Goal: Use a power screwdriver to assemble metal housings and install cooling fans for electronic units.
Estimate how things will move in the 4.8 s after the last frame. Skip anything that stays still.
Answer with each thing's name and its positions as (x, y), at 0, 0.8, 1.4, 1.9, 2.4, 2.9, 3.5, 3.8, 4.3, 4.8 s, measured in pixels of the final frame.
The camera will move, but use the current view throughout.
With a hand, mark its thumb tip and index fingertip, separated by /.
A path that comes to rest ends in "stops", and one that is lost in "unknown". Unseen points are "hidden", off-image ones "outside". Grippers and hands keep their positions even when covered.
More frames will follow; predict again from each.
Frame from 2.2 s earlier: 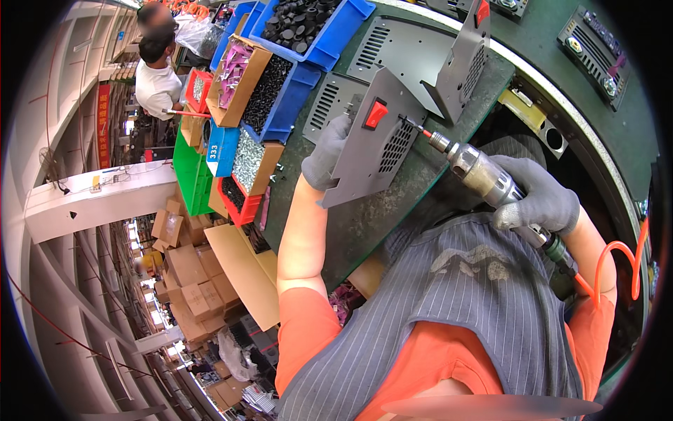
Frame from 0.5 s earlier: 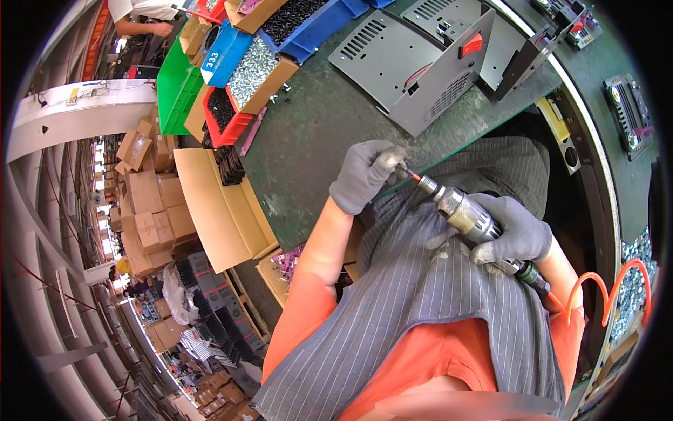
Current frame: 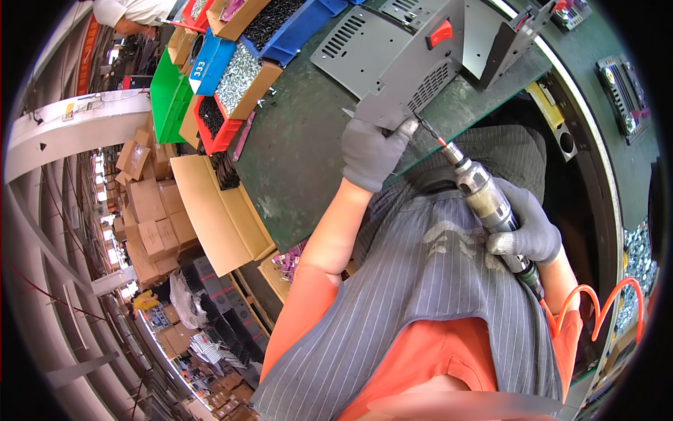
pneumatic power screwdriver: (489, 205) (480, 191) (453, 204) (457, 209) (454, 215) (451, 212) (451, 215) (457, 219) (481, 200) (472, 189)
left hand: (417, 129)/(404, 112) (398, 132)/(397, 122) (345, 130)/(362, 121) (358, 143)/(371, 121) (353, 146)/(366, 131) (354, 147)/(359, 128) (359, 147)/(362, 132) (364, 148)/(366, 138) (355, 122)/(364, 114) (373, 111)/(379, 97)
right hand: (491, 251)/(473, 190) (479, 237)/(462, 182) (452, 249)/(440, 194) (455, 254)/(441, 200) (450, 253)/(434, 200) (450, 253)/(433, 203) (452, 258)/(433, 209) (457, 259)/(437, 208) (473, 236)/(464, 184) (462, 211)/(453, 175)

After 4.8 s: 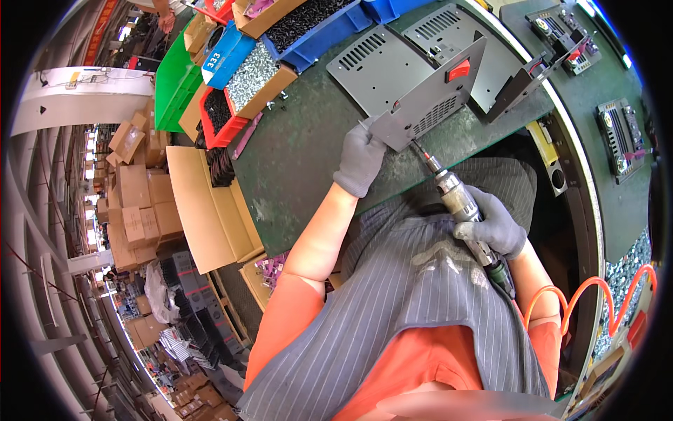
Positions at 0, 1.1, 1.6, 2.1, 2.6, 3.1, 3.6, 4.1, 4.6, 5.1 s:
pneumatic power screwdriver: (466, 214) (466, 237) (512, 229) (554, 181) (553, 163) (548, 213) (606, 228) (591, 183) stops
gray metal housing with red switch and fan: (412, 93) (412, 95) (412, 95) (412, 93) (404, 99) (403, 98) (403, 98) (406, 90) (290, 180) (286, 156)
gray metal housing with red switch and fan: (503, 72) (503, 72) (503, 72) (503, 72) (503, 72) (503, 72) (503, 72) (503, 72) (494, 59) (427, 91)
left hand: (381, 129)/(388, 117) (394, 156)/(409, 167) (409, 176)/(418, 184) (404, 85)/(419, 79) (392, 90)/(412, 74) (320, 25)/(309, 14) (319, 65)/(325, 42) (387, 132)/(376, 112) (240, 174)/(247, 157) (320, 165)/(311, 134)
right hand: (456, 234)/(449, 199) (455, 272)/(448, 227) (473, 272)/(459, 229) (489, 214)/(484, 182) (495, 213)/(489, 180) (512, 252)/(510, 220) (581, 205)/(566, 209) (539, 180)/(527, 167) (540, 50)/(539, 46) (378, 58)/(367, 27)

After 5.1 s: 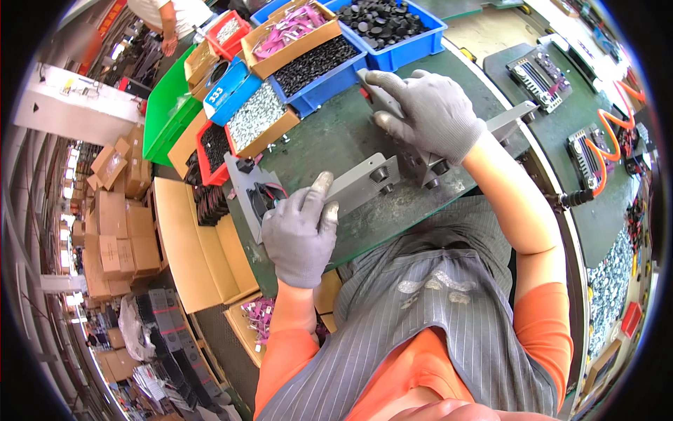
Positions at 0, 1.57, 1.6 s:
gray metal housing with red switch and fan: (431, 142) (432, 115) (432, 115)
black vented front panel with terminals: (591, 158) (589, 99) (551, 92)
left hand: (330, 207)/(324, 178) (317, 215)/(296, 195) (316, 217)/(296, 198)
right hand: (391, 112)/(382, 82) (608, 146)/(617, 120) (590, 127)/(597, 98)

